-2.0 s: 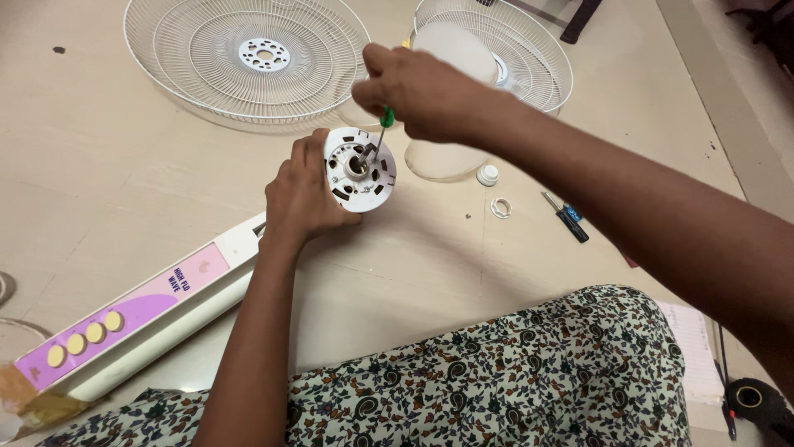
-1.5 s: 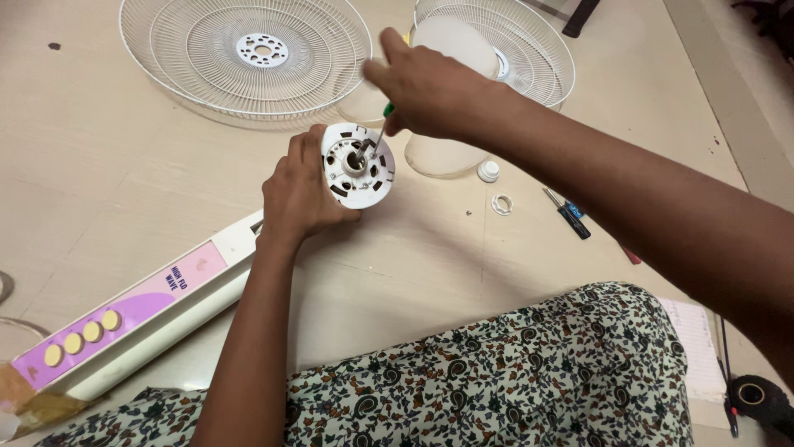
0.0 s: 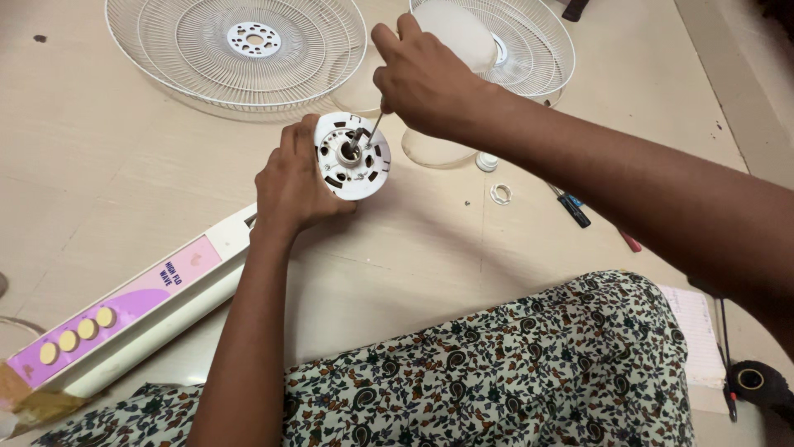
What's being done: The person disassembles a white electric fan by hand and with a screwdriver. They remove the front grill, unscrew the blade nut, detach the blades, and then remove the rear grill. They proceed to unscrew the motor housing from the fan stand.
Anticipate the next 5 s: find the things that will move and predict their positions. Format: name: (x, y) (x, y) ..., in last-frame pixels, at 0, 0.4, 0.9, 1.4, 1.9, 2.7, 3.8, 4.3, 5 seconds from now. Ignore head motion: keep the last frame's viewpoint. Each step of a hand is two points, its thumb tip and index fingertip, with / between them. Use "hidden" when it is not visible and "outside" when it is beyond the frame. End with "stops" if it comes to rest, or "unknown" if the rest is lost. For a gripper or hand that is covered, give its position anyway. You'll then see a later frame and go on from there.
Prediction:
green-handled screwdriver: (378, 120) (381, 267) (392, 297) (404, 327) (404, 327) hidden (410, 197) (406, 190) (372, 161)
small metal screw: (367, 147) (368, 149) (364, 147) (425, 179) (467, 201) stops
right hand: (387, 108)/(389, 85) (410, 130)/(409, 132) (369, 151)/(368, 140) (456, 157)/(458, 160) (471, 197)/(469, 191) (425, 254)/(416, 251) (406, 199)/(409, 199) (404, 192)/(410, 195) (382, 151)/(388, 146)

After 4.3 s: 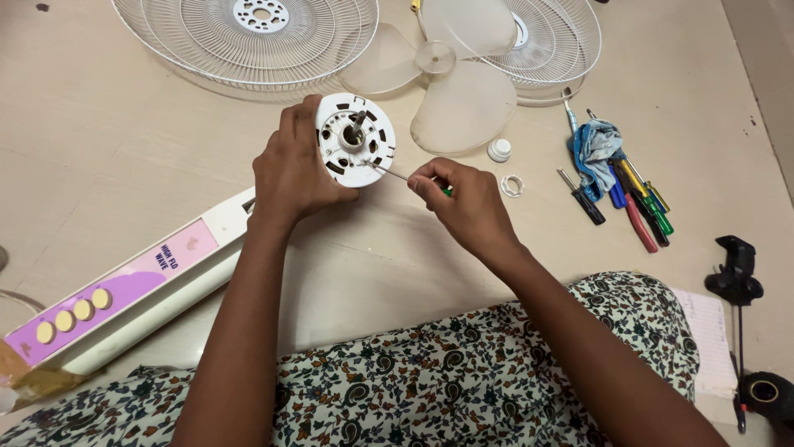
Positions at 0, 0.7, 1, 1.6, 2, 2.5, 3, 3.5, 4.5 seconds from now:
white fan motor with stand: (354, 142) (351, 144) (340, 150) (347, 143) (338, 148) (353, 142) stops
green-handled screwdriver: (414, 181) (380, 149) (378, 148) (372, 147) (380, 142) (391, 134) (381, 131) stops
right hand: (413, 183)/(419, 186) (391, 138)/(398, 133) (377, 148)/(362, 146) (388, 144)/(407, 134) (378, 148)/(406, 135) (399, 141)/(400, 128) (397, 123)/(396, 114) (396, 130)/(403, 116) (389, 127)/(394, 110)

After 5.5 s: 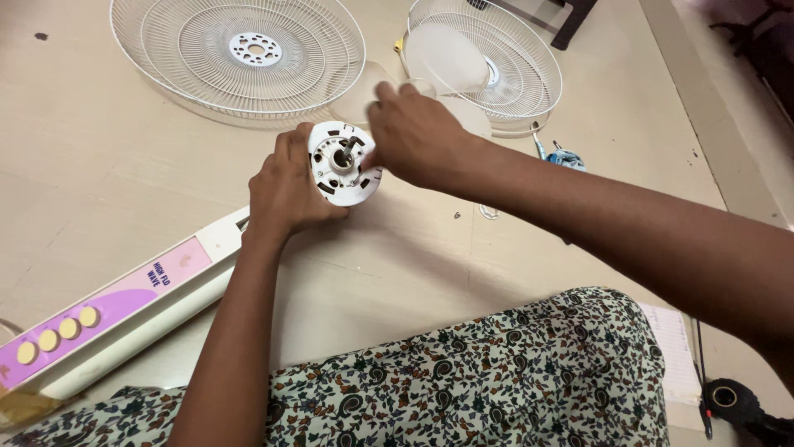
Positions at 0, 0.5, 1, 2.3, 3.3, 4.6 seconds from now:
green-handled screwdriver: (368, 158) (374, 151) (375, 152) (375, 184) (367, 211) (488, 204)
small metal screw: (356, 181) (358, 183) (358, 183) (354, 180) hidden (459, 214)
left hand: (345, 211)/(305, 125) (344, 210)/(306, 125) (345, 211)/(305, 125) (354, 208)/(312, 126) (361, 206)/(314, 126) (340, 217)/(314, 126)
right hand: (375, 159)/(383, 130) (381, 155)/(381, 139) (384, 157)/(374, 132) (365, 187)/(360, 178) (365, 196)/(361, 176) (476, 208)/(480, 208)

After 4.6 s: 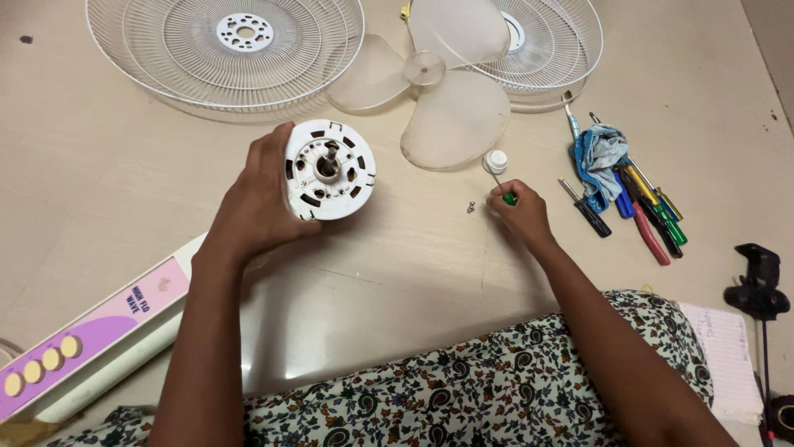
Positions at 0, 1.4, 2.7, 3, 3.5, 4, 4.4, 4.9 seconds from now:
white fan motor with stand: (329, 170) (338, 165) (317, 166) (327, 170) (324, 162) (313, 163) (316, 152) (314, 156)
green-handled screwdriver: (505, 192) (376, 224) hidden (330, 163) (332, 160) (328, 155) (324, 151) (308, 152)
left hand: (326, 226)/(287, 121) (338, 210)/(290, 127) (330, 212)/(284, 124) (331, 209)/(289, 123) (331, 209)/(287, 121) stops
right hand: (491, 198)/(496, 197) (368, 222)/(383, 225) (337, 170)/(346, 149) (353, 157)/(368, 137) (346, 162)/(376, 147) (345, 155)/(348, 140) (360, 147)/(375, 136) (327, 132)/(337, 110)

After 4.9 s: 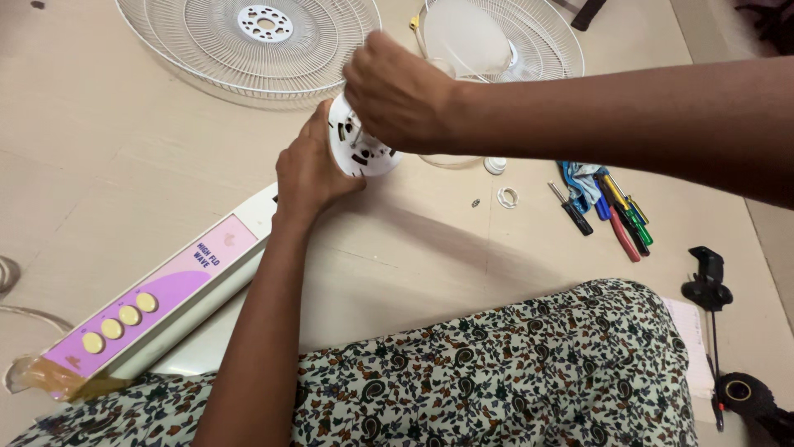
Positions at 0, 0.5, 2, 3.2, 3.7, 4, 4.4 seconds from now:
green-handled screwdriver: (359, 132) (368, 124) (392, 126) (393, 145) (375, 127) (365, 130) (358, 137)
right hand: (378, 115)/(388, 98) (387, 108)/(393, 96) (414, 125)/(421, 116) (406, 146)/(416, 149) (391, 125)/(396, 119) (376, 116)/(381, 101) (366, 123)/(367, 105)

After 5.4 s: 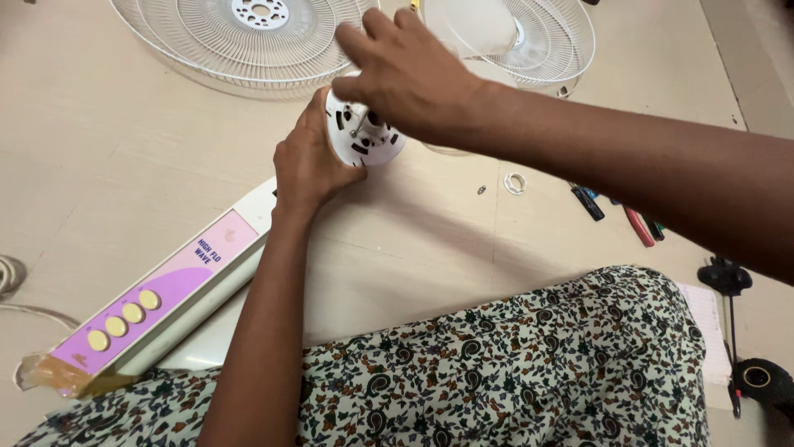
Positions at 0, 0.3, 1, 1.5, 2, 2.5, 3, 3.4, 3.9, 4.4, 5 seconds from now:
white fan motor with stand: (362, 129) (360, 127) (353, 122) (373, 122) (375, 134) (378, 139) (368, 117) (343, 94) (316, 81) (353, 109) (377, 136)
green-handled screwdriver: (362, 119) (360, 118) (359, 152) (405, 84) (497, 195) (488, 192) (429, 161) (380, 93) (328, 72) (382, 118) (403, 181)
small metal screw: (354, 134) (351, 135) hidden hidden hidden (478, 190) stops
left hand: (364, 171)/(328, 83) (363, 170)/(325, 83) (368, 175)/(329, 85) (372, 171)/(335, 85) (374, 174)/(339, 93) (375, 177)/(348, 97) (368, 160)/(337, 80) (349, 141)/(307, 69) (314, 126)/(283, 61) (283, 213)/(272, 181) (318, 214)/(299, 163)
right hand: (373, 99)/(369, 87) (376, 102)/(374, 94) (370, 138)/(366, 133) (409, 100)/(418, 86) (491, 199)/(495, 195) (480, 195)/(488, 192) (393, 192)/(423, 151) (344, 154)/(378, 53) (338, 122)/(344, 54) (366, 153)/(366, 47) (393, 188)/(425, 119)

